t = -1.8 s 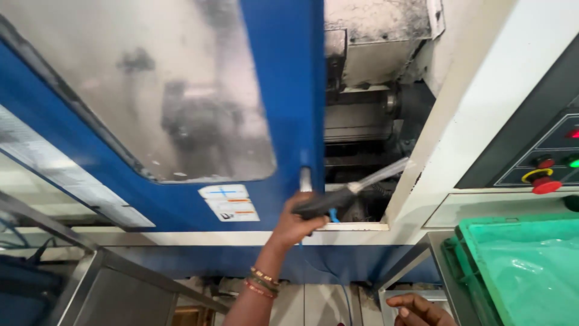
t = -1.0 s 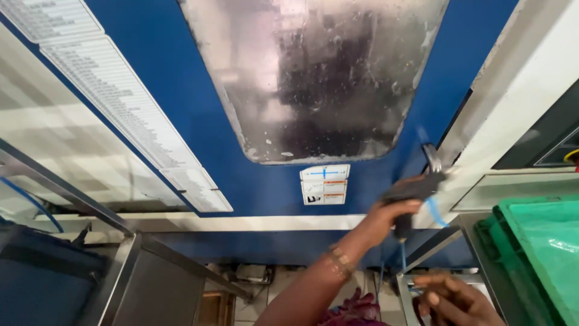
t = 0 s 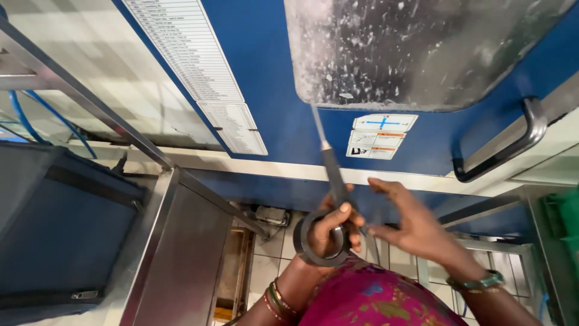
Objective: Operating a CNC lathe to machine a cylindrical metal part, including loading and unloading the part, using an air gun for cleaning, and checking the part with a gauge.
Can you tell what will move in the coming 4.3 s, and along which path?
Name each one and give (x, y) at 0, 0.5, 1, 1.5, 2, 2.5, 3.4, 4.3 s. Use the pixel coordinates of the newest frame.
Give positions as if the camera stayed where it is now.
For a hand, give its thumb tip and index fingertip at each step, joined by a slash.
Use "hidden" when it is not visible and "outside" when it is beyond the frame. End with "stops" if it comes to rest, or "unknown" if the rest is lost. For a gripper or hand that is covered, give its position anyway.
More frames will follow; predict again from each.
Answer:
black air gun with long nozzle: (335, 177) (448, 214) (447, 239) (446, 260) (441, 257) (435, 257) (432, 247) (416, 239)
black metal ring with shiny bore: (321, 239) (316, 196) (338, 196) (310, 202) (310, 203) (307, 206) (297, 207) (295, 188)
left hand: (345, 205)/(351, 188) (331, 167)/(340, 164) (357, 184)/(349, 170) (324, 174)/(332, 164) (333, 178)/(336, 170) (327, 178)/(330, 171) (314, 189)/(321, 174) (297, 181)/(302, 166)
right hand: (367, 228)/(369, 185) (461, 247)/(449, 230) unknown

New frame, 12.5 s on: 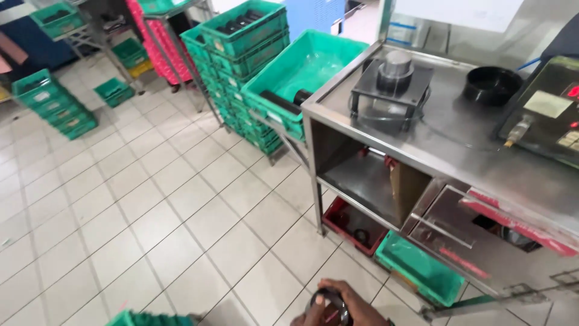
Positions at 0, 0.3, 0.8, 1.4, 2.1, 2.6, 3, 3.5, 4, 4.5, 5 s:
black metal ring with shiny bore: (329, 309) (344, 231) (394, 85) (382, 54) (379, 56) (376, 62) (376, 54) (379, 54) (386, 52) (328, 53) (280, 104)
right hand: (329, 316)/(325, 281) (329, 245)/(345, 201) (369, 107)/(409, 57) (360, 67)/(400, 29) (356, 61)/(395, 43) (354, 66)/(398, 51) (362, 66)/(390, 37) (360, 76)/(388, 31) (363, 67)/(398, 33) (316, 71)/(336, 26) (375, 208)/(384, 188)

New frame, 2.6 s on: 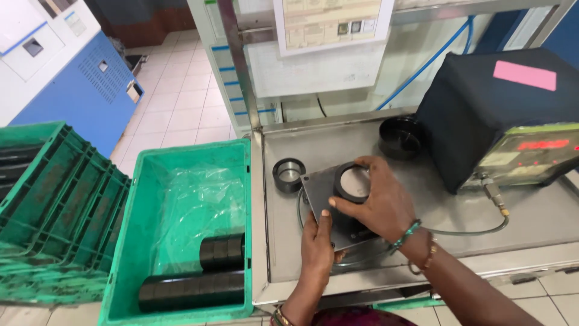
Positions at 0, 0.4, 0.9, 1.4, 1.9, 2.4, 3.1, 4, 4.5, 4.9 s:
black metal ring with shiny bore: (354, 184) (354, 180) (361, 179) (366, 173) (299, 210) (210, 256) hidden hidden hidden hidden
left hand: (324, 209)/(326, 205) (325, 203)/(330, 206) (326, 205)/(332, 205) (327, 203)/(329, 205) (288, 199)/(293, 190) (218, 241)/(212, 251) (314, 215)/(308, 211) outside outside outside
right hand: (334, 200)/(364, 161) (353, 201)/(348, 153) (364, 214)/(346, 150) (357, 202)/(358, 147) (309, 242)/(292, 180) (414, 284)/(402, 258) outside unknown

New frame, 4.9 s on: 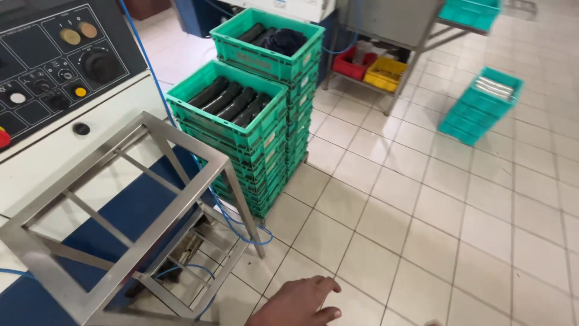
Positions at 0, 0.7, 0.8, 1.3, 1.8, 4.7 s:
green crate of parts with dark cloth: (269, 43) (269, 43) (269, 43) (272, 65) (281, 63) (199, 127)
left hand: (336, 317)/(332, 292) (307, 92)/(320, 94) (307, 82)/(320, 85) (323, 80)/(326, 87) (319, 70)/(321, 79) (181, 184)/(204, 185)

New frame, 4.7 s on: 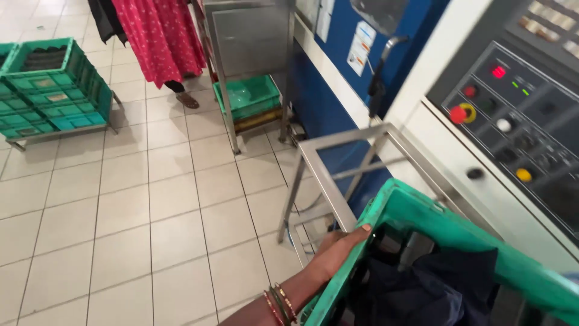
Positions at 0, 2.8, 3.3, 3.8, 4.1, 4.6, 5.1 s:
black air gun with long nozzle: (375, 93) (375, 93) (375, 93) (354, 129) (360, 122) (348, 117) (335, 111)
green crate of parts with dark cloth: (443, 276) (375, 154) (375, 161) stops
dark metal ring blank: hidden hidden hidden hidden (444, 222) (459, 239) (438, 220)
left hand: (368, 228)/(368, 255) (385, 155)/(408, 143) (372, 126)/(394, 128) (358, 152)/(363, 154) (365, 147)/(366, 147) unknown

